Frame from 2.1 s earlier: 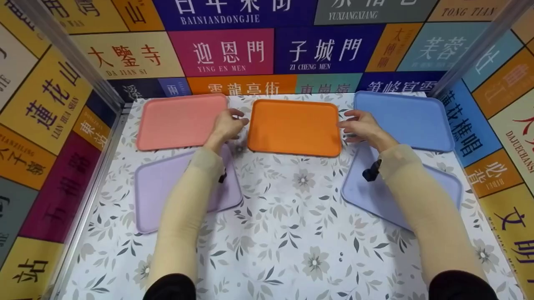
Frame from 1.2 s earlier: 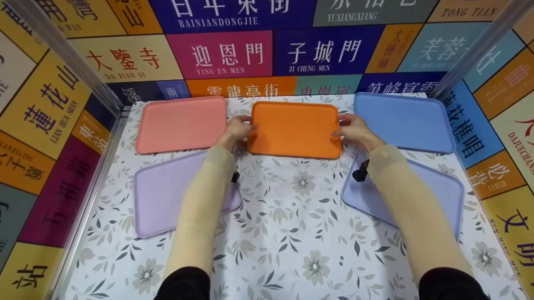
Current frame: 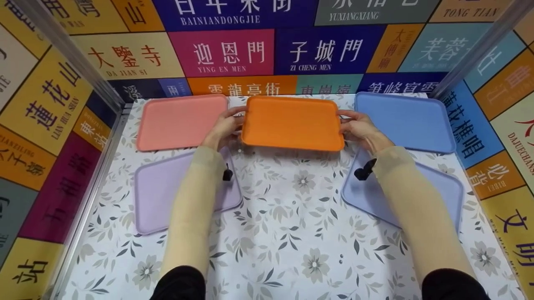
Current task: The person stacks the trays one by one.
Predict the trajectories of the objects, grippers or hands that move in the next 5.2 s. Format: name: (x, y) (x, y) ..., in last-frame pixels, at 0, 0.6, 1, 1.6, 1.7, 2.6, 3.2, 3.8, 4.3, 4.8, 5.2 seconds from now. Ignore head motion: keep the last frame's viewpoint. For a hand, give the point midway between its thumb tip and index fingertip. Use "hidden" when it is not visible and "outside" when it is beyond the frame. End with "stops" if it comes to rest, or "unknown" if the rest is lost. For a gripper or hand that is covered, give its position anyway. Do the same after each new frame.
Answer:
orange tray: (293, 122) (296, 124) (295, 124) (295, 116) (296, 115) (297, 112) (297, 113) (285, 125) stops
left hand: (252, 110) (255, 113) (253, 116) (253, 116) (253, 116) (254, 115) (251, 115) (250, 108) (256, 117) (258, 121) (259, 125)
right hand: (341, 118) (344, 117) (344, 119) (338, 122) (335, 123) (319, 127) (325, 126) (327, 128) (329, 120) (327, 119) (324, 121)

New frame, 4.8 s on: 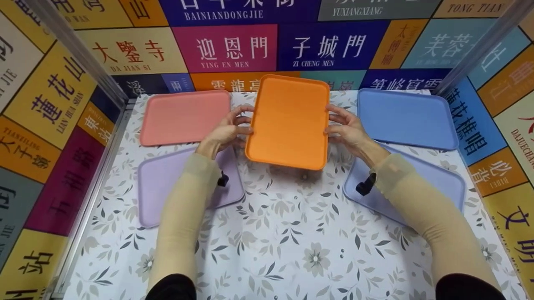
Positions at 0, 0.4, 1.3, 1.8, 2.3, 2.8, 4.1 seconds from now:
left hand: (261, 116) (261, 120) (268, 130) (268, 131) (264, 126) (244, 130) (147, 167)
right hand: (329, 115) (327, 117) (326, 124) (327, 127) (326, 122) (308, 122) (243, 154)

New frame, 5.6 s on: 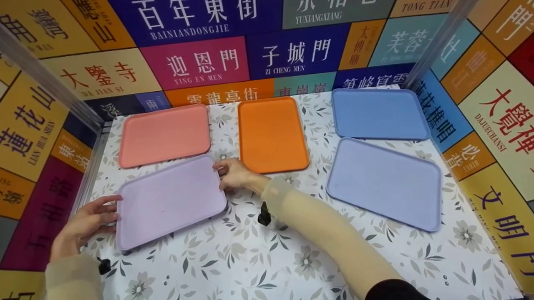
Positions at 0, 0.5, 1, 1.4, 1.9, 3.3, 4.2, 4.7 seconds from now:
lilac tray: (171, 202) (169, 197) (169, 188) (171, 179) (176, 154) (188, 140) (193, 141) (194, 144)
left hand: (130, 202) (127, 196) (123, 186) (124, 176) (135, 162) (166, 165) (156, 140) (169, 131)
right hand: (222, 176) (223, 172) (226, 161) (229, 149) (238, 129) (228, 140) (239, 133) (241, 131)

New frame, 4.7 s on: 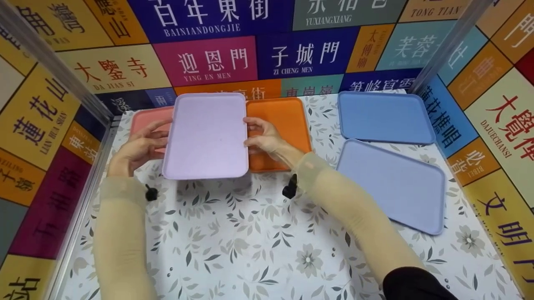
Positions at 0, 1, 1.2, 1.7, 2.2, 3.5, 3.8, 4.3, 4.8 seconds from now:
lilac tray: (207, 135) (231, 127) (240, 125) (264, 124) (279, 128) (278, 133) stops
left hand: (178, 126) (201, 123) (209, 122) (233, 123) (251, 127) (255, 132) (256, 132) (263, 130) (285, 125)
right hand: (248, 129) (270, 118) (278, 116) (299, 114) (312, 118) (311, 127) (311, 129) (312, 132) (332, 140)

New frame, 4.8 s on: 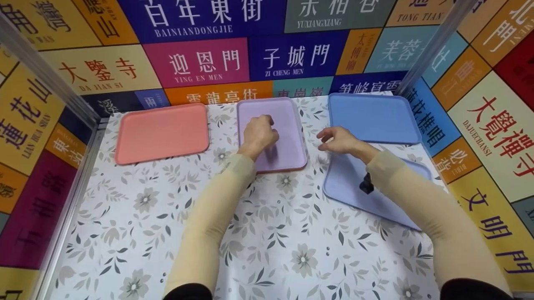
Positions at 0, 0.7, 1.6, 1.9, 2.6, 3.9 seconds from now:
pale periwinkle blue tray: (365, 185) (365, 185) (365, 185) (377, 182) (380, 178) (374, 135)
left hand: (278, 126) (313, 138) (338, 157) (340, 158) (337, 156) (327, 126)
right hand: (324, 140) (369, 143) (427, 174) (426, 183) (431, 181) (429, 139)

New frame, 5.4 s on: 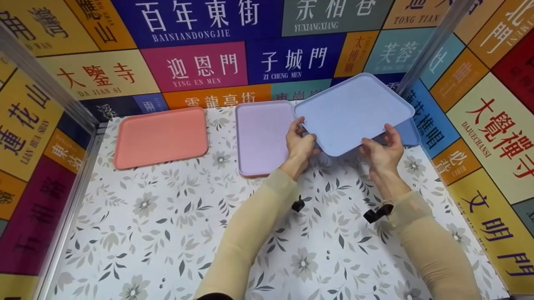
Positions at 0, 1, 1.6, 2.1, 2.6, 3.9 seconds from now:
pale periwinkle blue tray: (354, 113) (338, 125) (323, 132) (302, 126) (279, 129) (269, 135)
left hand: (314, 125) (302, 108) (293, 116) (273, 120) (252, 127) (241, 135)
right hand: (377, 129) (376, 129) (362, 129) (339, 120) (314, 122) (303, 128)

